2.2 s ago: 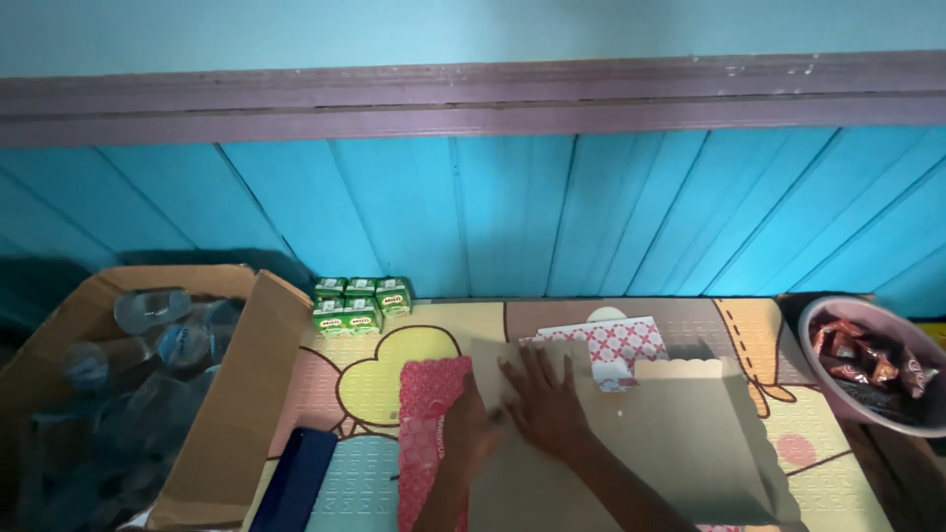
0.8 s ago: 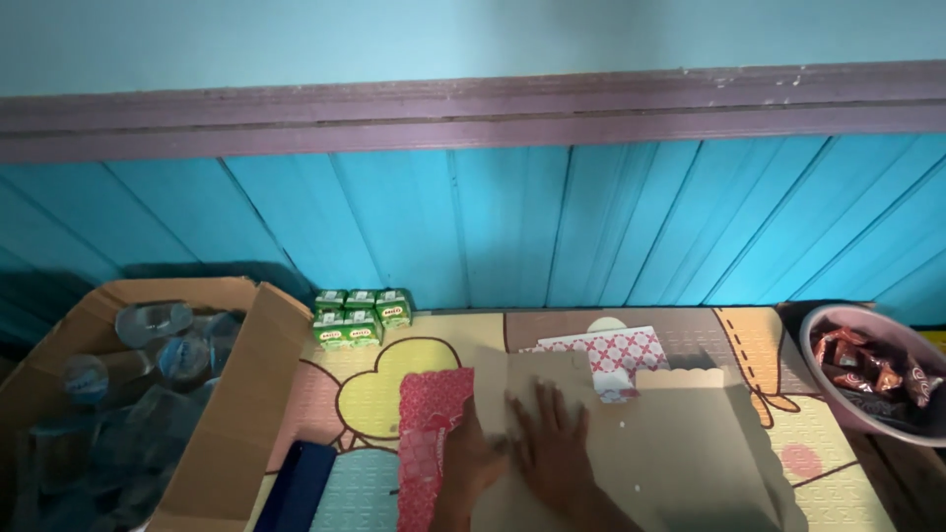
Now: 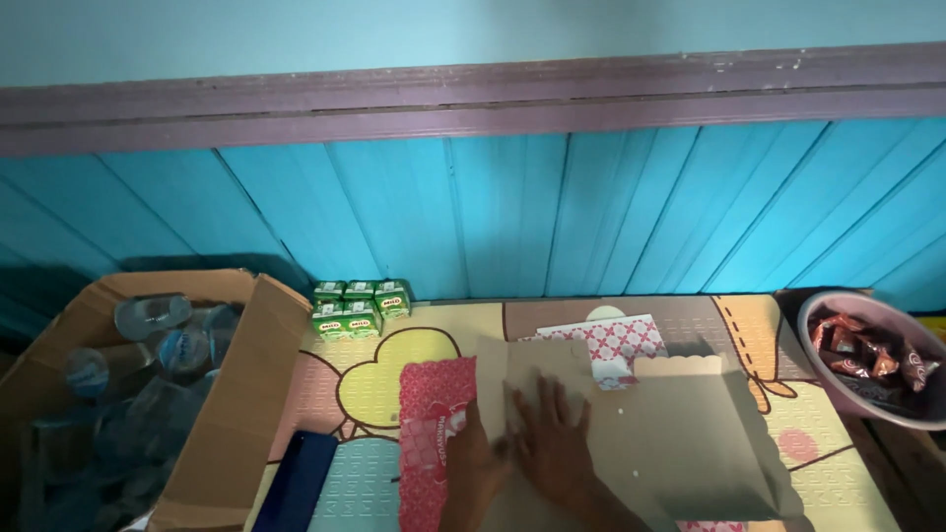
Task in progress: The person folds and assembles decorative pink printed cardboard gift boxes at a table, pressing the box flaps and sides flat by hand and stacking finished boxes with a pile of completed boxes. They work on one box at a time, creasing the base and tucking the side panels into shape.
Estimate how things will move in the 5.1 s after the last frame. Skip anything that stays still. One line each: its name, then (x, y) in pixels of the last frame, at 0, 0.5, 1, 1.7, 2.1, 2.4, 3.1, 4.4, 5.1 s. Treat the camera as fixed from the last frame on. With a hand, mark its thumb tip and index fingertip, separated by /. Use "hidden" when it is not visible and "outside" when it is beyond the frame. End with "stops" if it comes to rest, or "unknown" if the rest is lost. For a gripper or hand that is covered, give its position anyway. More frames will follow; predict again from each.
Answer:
left hand: (505, 444)/(487, 397) (508, 461)/(484, 409) (514, 459)/(489, 411) (527, 463)/(492, 424) (525, 478)/(492, 432) (526, 482)/(491, 430) (520, 506)/(491, 448) (553, 447)/(529, 400) (556, 465)/(540, 408)
right hand: (515, 437)/(516, 391) (524, 445)/(523, 398) (524, 453)/(524, 407) (526, 450)/(521, 410) (527, 453)/(522, 413) (526, 454)/(522, 414) (529, 455)/(528, 410) (529, 405)/(520, 372) (531, 415)/(523, 377)

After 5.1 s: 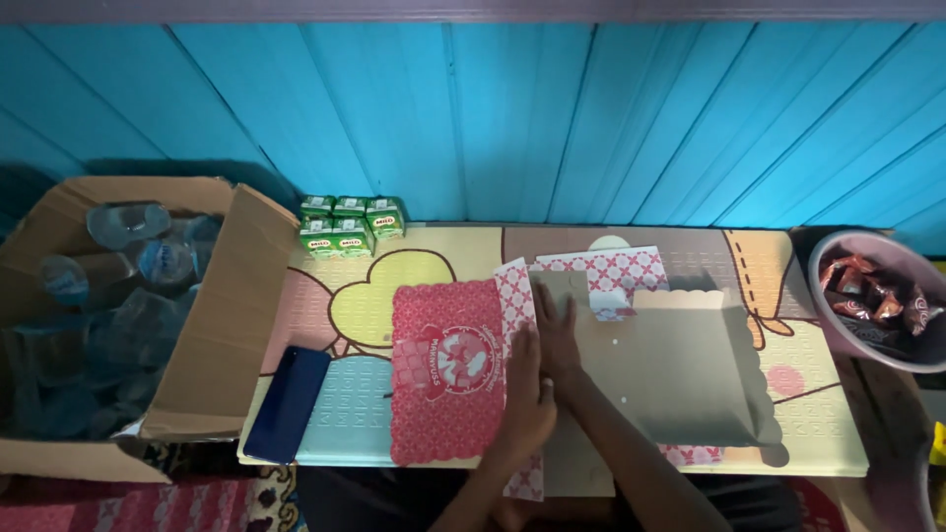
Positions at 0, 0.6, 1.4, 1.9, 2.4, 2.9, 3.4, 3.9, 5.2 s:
left hand: (543, 384)/(531, 330) (544, 378)/(533, 325) (538, 369)/(524, 330) (551, 377)/(534, 334) (532, 382)/(511, 339) (468, 405)/(463, 366) (534, 410)/(518, 363) (557, 422)/(540, 366) (543, 424)/(530, 376)
right hand: (521, 335)/(516, 297) (519, 331)/(516, 290) (520, 366)/(511, 322) (523, 370)/(514, 328) (519, 365)/(513, 324) (519, 367)/(517, 329) (523, 401)/(527, 352) (531, 399)/(526, 356) (529, 406)/(530, 359)

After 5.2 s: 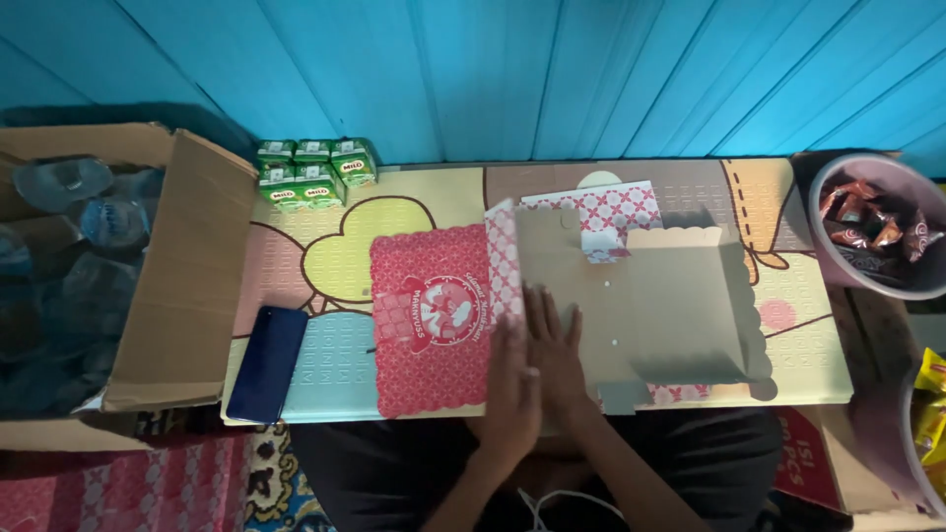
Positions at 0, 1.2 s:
right hand: (516, 353)/(515, 305) (517, 366)/(513, 327)

